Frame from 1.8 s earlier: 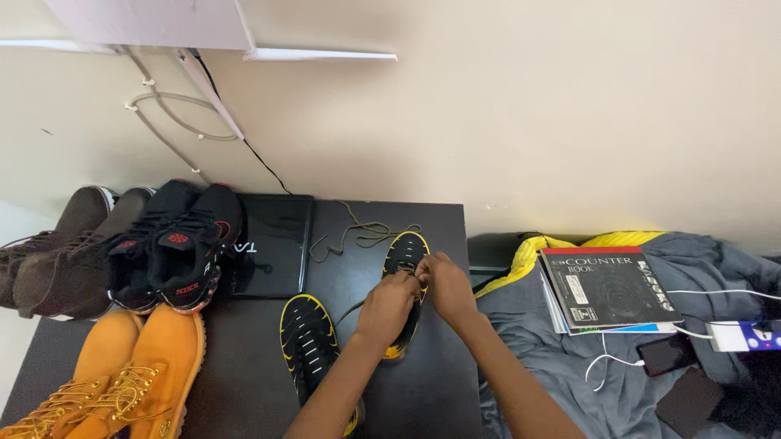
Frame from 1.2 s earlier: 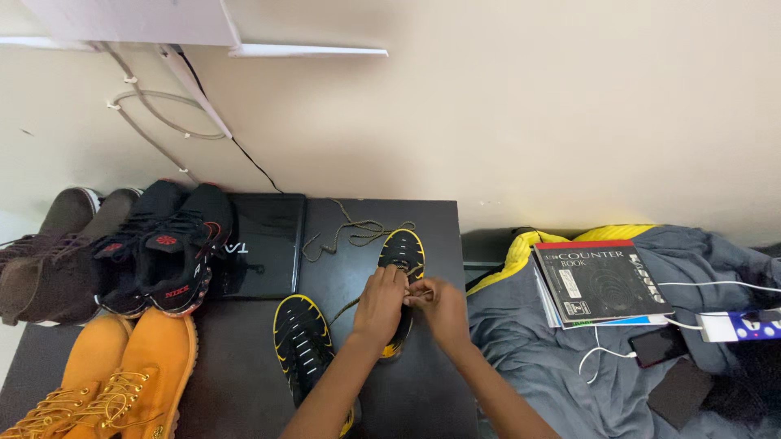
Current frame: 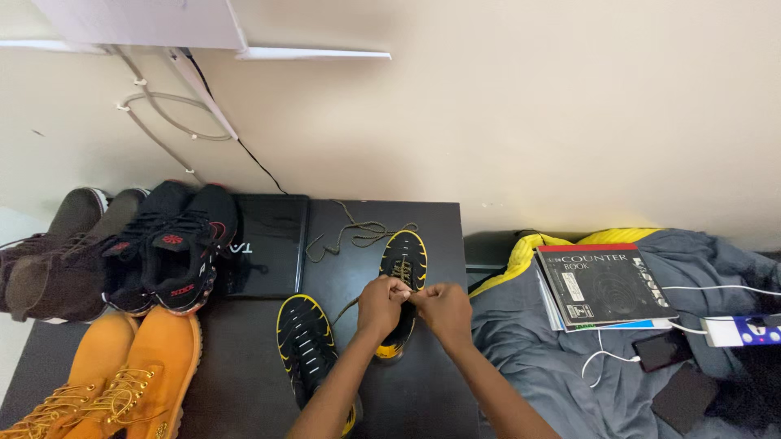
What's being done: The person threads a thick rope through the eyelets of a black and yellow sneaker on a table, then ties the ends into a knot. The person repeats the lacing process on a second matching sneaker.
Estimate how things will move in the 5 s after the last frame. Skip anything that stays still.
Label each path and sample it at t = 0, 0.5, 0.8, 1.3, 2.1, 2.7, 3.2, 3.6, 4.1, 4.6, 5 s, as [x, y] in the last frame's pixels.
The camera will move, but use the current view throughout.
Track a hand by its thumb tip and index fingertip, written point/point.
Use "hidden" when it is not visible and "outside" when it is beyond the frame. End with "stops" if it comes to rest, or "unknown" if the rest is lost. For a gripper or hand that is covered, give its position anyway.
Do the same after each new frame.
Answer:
olive rope shoelace: [405, 283] [406, 283] [407, 282] [414, 290] [419, 301] [392, 287] [389, 304] [401, 299] [390, 285] stops
left hand: [408, 293]/[406, 291] [406, 293]/[404, 298] [410, 287]/[410, 288] [410, 303]/[422, 299] [404, 299]/[418, 297] [377, 292]/[370, 293] [389, 289]/[394, 300] [393, 305]/[390, 299] [386, 293]/[384, 290] stops
right hand: [412, 295]/[420, 305] [408, 295]/[417, 308] [410, 289]/[411, 309] [428, 297]/[426, 314] [439, 312]/[438, 328] [412, 289]/[411, 275] [383, 300]/[378, 307] [410, 289]/[405, 292] [390, 275]/[397, 248] [395, 280]/[398, 276] [395, 287]/[400, 281]

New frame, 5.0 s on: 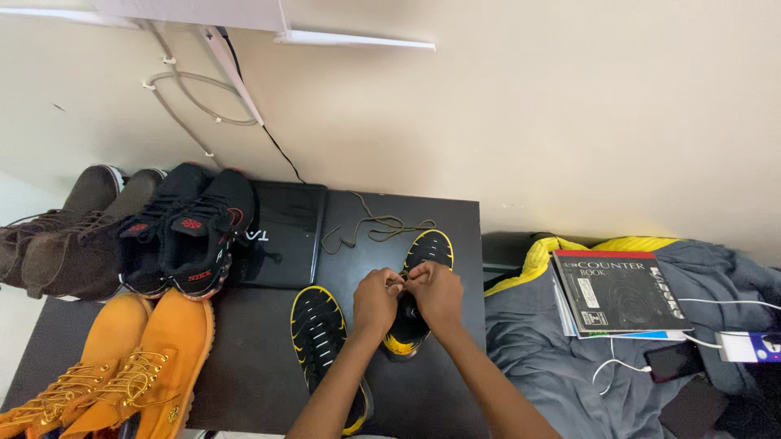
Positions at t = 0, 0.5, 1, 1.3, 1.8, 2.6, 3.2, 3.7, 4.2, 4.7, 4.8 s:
black and yellow sneaker: [415, 294] [415, 294] [415, 294] [415, 294] [415, 294] [417, 283] [419, 278] [377, 257] [284, 233] [281, 227] [273, 223]
olive rope shoelace: [404, 282] [400, 286] [400, 285] [400, 286] [399, 284] [418, 276] [421, 272] [376, 253] [279, 224] [275, 218] [266, 213]
left hand: [399, 285]/[399, 281] [397, 286]/[396, 283] [393, 286]/[393, 278] [398, 286]/[393, 287] [390, 278]/[385, 277] [420, 305]/[409, 303] [401, 285]/[410, 286] [357, 271]/[368, 270] [268, 236]/[282, 235] [268, 235]/[277, 235] [268, 244]/[266, 244]
right hand: [408, 283]/[414, 277] [405, 284]/[404, 282] [403, 286]/[403, 294] [405, 289]/[403, 286] [404, 288]/[405, 284] [425, 310]/[458, 291] [421, 317]/[440, 285] [376, 304]/[403, 264] [288, 280]/[311, 254] [334, 255]/[340, 239] [340, 260]/[343, 254]

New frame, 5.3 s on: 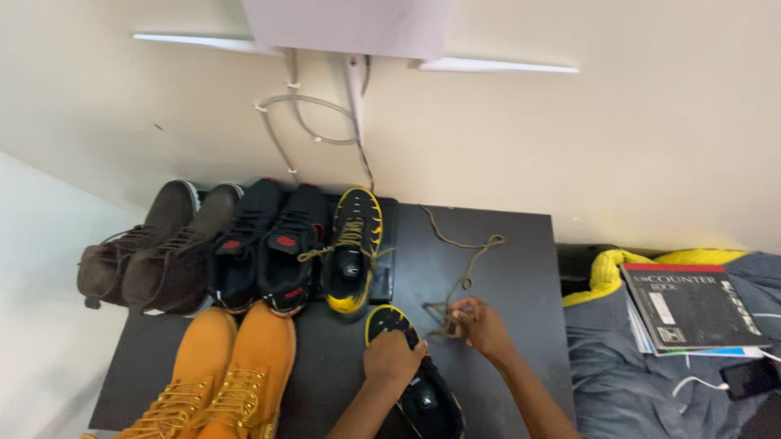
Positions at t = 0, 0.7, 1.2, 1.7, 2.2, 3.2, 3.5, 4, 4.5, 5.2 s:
black and yellow sneaker: [412, 374] [438, 385] [460, 393] [462, 389] [465, 389] [468, 386] stops
left hand: [424, 343]/[403, 348] [466, 370]/[450, 369] [484, 364]/[478, 388] [462, 368]/[453, 353] [459, 354]/[456, 350] [458, 344]/[456, 340] [457, 343]/[457, 338] [462, 346]/[460, 343] stops
right hand: [455, 313]/[456, 314] [491, 364]/[490, 359] [521, 354]/[513, 344] [516, 360]/[521, 343] [504, 357]/[505, 346] [507, 339]/[508, 342] [501, 335]/[491, 333] [483, 347]/[482, 336] stops

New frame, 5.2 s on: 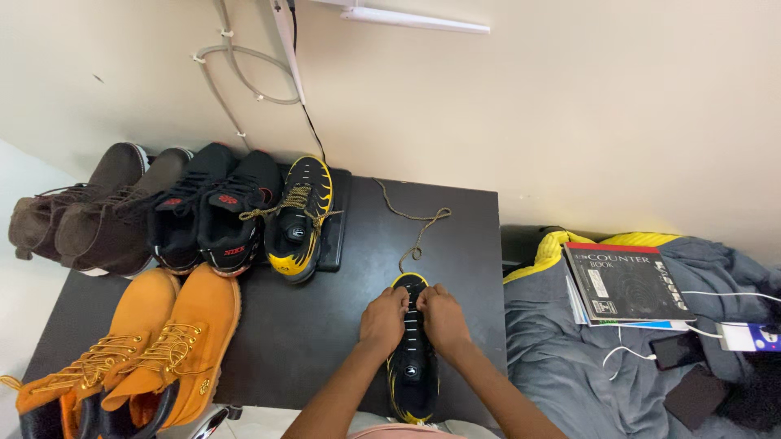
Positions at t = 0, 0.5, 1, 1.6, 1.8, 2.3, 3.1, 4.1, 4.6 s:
left hand: [404, 308]/[403, 305] [396, 315]/[397, 312] [403, 312]/[398, 309] [395, 301]/[398, 300] [396, 309]/[399, 307] [404, 310]/[403, 299] [402, 308]/[409, 303] [383, 278]/[382, 264] [387, 251]/[387, 258]
right hand: [427, 306]/[424, 305] [422, 303]/[420, 303] [418, 305]/[419, 306] [415, 306]/[422, 304] [417, 302]/[420, 299] [418, 307]/[422, 301] [419, 303]/[421, 297] [412, 312]/[416, 302] [413, 311]/[419, 299]

